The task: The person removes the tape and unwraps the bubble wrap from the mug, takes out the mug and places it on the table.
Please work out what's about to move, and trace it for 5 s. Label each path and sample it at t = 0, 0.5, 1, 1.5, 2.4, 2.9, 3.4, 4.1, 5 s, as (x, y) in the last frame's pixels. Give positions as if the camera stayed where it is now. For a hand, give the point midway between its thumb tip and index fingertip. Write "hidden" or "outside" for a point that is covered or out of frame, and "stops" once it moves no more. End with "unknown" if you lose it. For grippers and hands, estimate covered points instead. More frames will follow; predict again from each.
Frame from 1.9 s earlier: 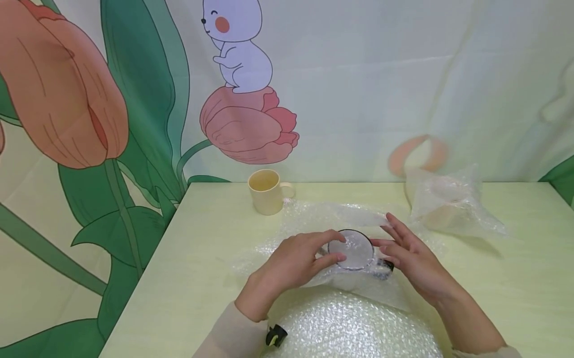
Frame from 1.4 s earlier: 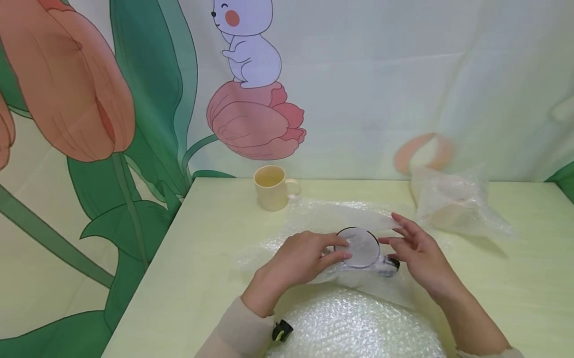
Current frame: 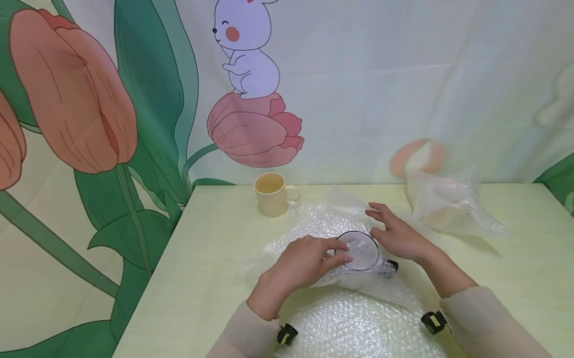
right hand: (353, 212) (352, 213) (352, 212) (340, 218) (330, 218) (330, 216) (330, 216) (330, 215) (345, 214)

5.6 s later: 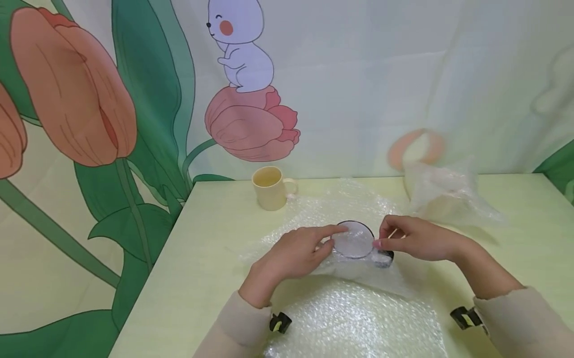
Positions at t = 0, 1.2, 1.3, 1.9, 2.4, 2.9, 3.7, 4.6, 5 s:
clear bubble wrap sheet: (345, 247) (345, 253) (345, 253) (345, 260) (345, 264) (344, 267) (345, 271) stops
left hand: (329, 228) (315, 230) (315, 232) (315, 251) (316, 255) (315, 268) (312, 283) (311, 288) unknown
right hand: (363, 237) (365, 248) (366, 250) (365, 270) (367, 276) (377, 247) (371, 275) (370, 279) (370, 280)

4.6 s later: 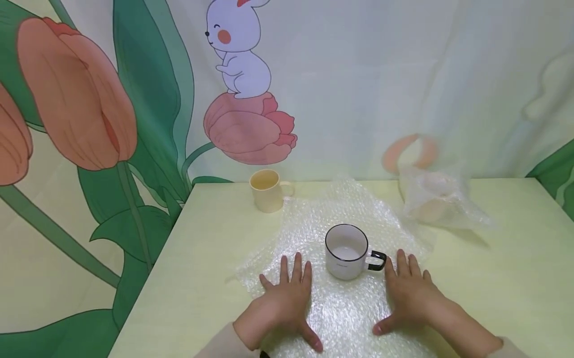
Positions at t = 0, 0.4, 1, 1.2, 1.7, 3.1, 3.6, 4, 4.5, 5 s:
white mug with black rim and handle: (346, 252) (346, 252) (346, 252) (346, 252) (346, 252) (346, 252) (346, 252) (346, 252) (349, 268) (350, 269)
clear bubble wrap sheet: (341, 273) (340, 273) (341, 277) (341, 279) (343, 286) stops

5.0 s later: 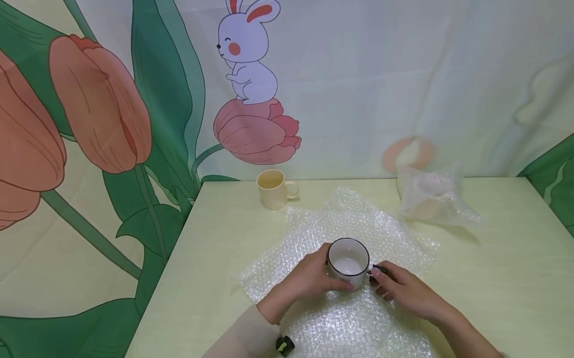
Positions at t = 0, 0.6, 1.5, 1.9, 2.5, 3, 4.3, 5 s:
white mug with black rim and handle: (348, 264) (349, 264) (344, 253) (338, 245) (335, 231) (334, 216) (327, 194) (322, 185)
left hand: (333, 257) (334, 255) (329, 247) (323, 241) (321, 228) (322, 214) (316, 194) (312, 185)
right hand: (355, 262) (356, 259) (351, 247) (346, 241) (343, 228) (342, 215) (336, 193) (331, 184)

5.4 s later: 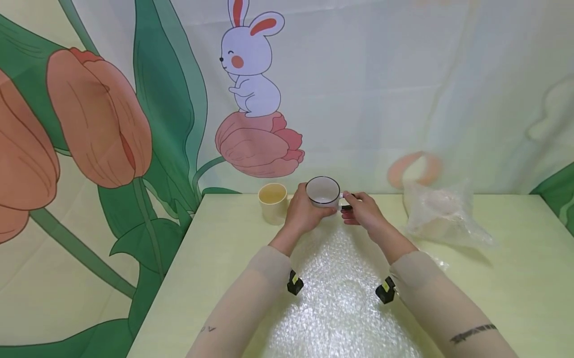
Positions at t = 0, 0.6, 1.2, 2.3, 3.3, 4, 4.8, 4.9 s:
left hand: (313, 195) (312, 192) (313, 194) (313, 192) (328, 184) (345, 188) (372, 196) (376, 197)
right hand: (333, 194) (332, 193) (333, 193) (335, 193) (342, 196) (354, 196) (393, 194) (401, 193)

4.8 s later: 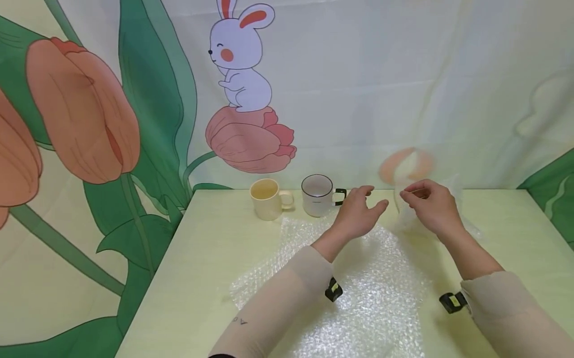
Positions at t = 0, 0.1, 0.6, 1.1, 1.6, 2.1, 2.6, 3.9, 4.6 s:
bubble-wrapped pink mug: (427, 209) (427, 209) (427, 209) (427, 209) (431, 208) (431, 208) (431, 207) (433, 191) (421, 196)
left hand: (363, 192) (367, 193) (381, 197) (388, 196) (391, 196) (393, 195) (394, 196) (396, 181) (382, 185)
right hand: (384, 190) (391, 189) (417, 189) (427, 190) (429, 192) (425, 191) (422, 192) (429, 173) (414, 177)

